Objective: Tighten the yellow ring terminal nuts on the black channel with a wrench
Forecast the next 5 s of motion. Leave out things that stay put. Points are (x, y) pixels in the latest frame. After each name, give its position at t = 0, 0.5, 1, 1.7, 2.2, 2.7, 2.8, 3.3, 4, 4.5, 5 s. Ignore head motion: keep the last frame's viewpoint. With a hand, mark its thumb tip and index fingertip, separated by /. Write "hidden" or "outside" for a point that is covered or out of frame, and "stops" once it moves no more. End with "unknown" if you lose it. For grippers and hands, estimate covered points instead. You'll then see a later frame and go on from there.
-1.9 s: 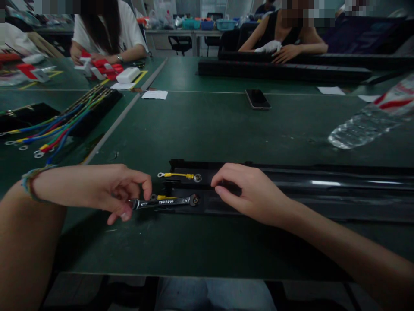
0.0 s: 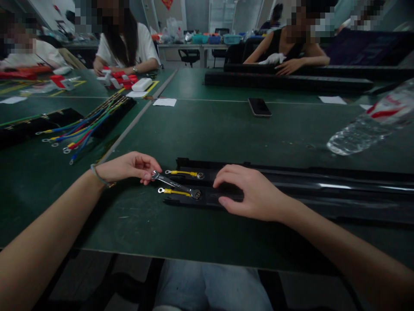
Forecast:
silver combination wrench: (175, 185) (170, 194) (175, 185) (171, 195) (175, 186) (171, 194) (171, 196) (175, 187) (172, 193) stops
left hand: (151, 178)/(160, 172) (137, 204)/(148, 189) (150, 183)/(157, 174) (137, 200)/(150, 189) (150, 182)/(161, 176) (139, 200)/(150, 190) (137, 206)/(147, 195) (150, 184)/(158, 178) (142, 201)/(147, 189) (142, 203)/(146, 190) (146, 195)/(149, 185)
right hand: (221, 200)/(215, 189) (226, 220)/(216, 195) (224, 210)/(212, 187) stops

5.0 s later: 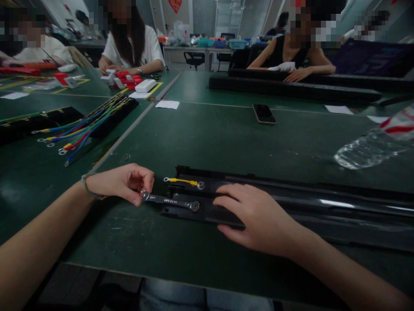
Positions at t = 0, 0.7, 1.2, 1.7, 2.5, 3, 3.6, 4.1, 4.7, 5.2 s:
silver combination wrench: (170, 201) (168, 203) (167, 207) (173, 194) (167, 208) (174, 194) (167, 205) (167, 205) (173, 195) (166, 209)
left hand: (141, 206)/(145, 194) (135, 208)/(145, 197) (132, 215)/(141, 201) (148, 185)/(153, 179) (130, 220)/(142, 203) (150, 184)/(152, 178) (129, 213)/(141, 198) (134, 212)/(140, 199) (147, 188)/(151, 183) (127, 225)/(141, 206)

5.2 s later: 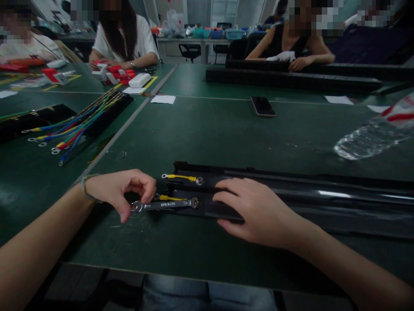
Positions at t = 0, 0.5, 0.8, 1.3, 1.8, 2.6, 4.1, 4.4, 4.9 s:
silver combination wrench: (165, 206) (173, 191) (171, 193) (165, 205) (172, 191) (165, 205) (171, 194) (166, 205) (170, 194)
left hand: (124, 223)/(139, 204) (150, 179)/(150, 180) (143, 187)/(143, 185) (128, 218)/(133, 210) (149, 179)/(150, 181) (134, 216)/(135, 211) (144, 186)/(142, 186) (132, 210)/(136, 207) (145, 187)/(144, 188)

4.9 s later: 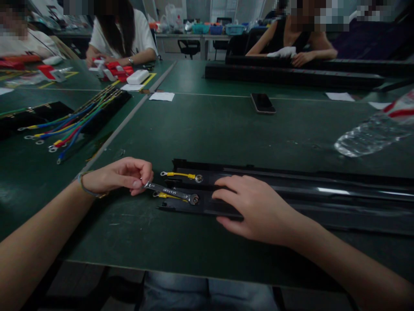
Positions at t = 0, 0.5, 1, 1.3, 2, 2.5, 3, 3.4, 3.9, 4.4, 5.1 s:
silver combination wrench: (169, 192) (168, 192) (166, 199) (166, 194) (157, 194) stops
left hand: (143, 184)/(143, 185) (139, 186)/(143, 186) (134, 203)/(142, 202) (141, 194)/(139, 202) (130, 189)/(129, 199) (131, 189)/(130, 198) (131, 189)/(130, 198) (131, 189)/(129, 199) (131, 190)/(130, 199) (135, 189)/(133, 198) (135, 187)/(133, 196)
right hand: (222, 217)/(215, 201) (222, 218)/(214, 202) (221, 218)/(215, 200) (217, 217)/(211, 198) (200, 201)/(194, 200) (196, 205)/(195, 196) (195, 205)/(200, 199) (197, 206)/(200, 199) (198, 203)/(195, 198) (196, 205)/(199, 199) (196, 203)/(191, 197)

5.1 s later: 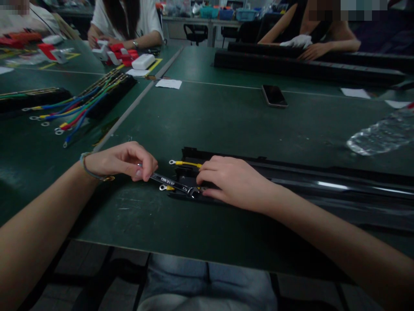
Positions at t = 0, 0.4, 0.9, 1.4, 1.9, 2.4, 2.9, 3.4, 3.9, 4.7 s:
silver combination wrench: (169, 182) (169, 182) (170, 182) (171, 181) (175, 177) (176, 181) (179, 177) (176, 180) (173, 189) (176, 181)
left hand: (145, 173)/(144, 182) (146, 173)/(144, 182) (146, 173)/(144, 182) (146, 171)/(146, 179) (154, 170)/(155, 176) (147, 181)/(160, 181) (150, 174)/(161, 166) (146, 175)/(157, 168) (140, 194)/(147, 185) (147, 179)/(153, 173)
right hand: (206, 193)/(200, 186) (208, 192)/(199, 184) (211, 187)/(198, 183) (211, 188)/(206, 188) (215, 185)/(210, 186) (231, 183)/(224, 184) (234, 184)/(225, 184) (234, 185)/(225, 185) stops

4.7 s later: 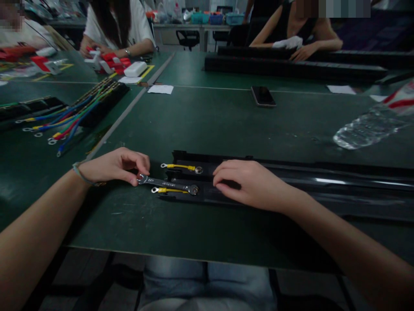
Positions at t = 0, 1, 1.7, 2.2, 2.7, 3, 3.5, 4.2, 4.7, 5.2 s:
silver combination wrench: (168, 184) (169, 181) (169, 185) (170, 186) (168, 187) (170, 184) (167, 189) (170, 184) (167, 191) (166, 194)
left hand: (139, 183)/(144, 177) (146, 180)/(143, 167) (148, 184)/(144, 174) (149, 182)/(144, 173) (145, 186)/(142, 173) (147, 186)/(144, 168) (143, 187)/(140, 179) (142, 191)/(141, 170) (141, 190)/(139, 183) (137, 191)/(138, 187)
right hand: (221, 186)/(216, 188) (220, 193)/(212, 182) (212, 206)/(213, 178) (212, 210)/(213, 182) stops

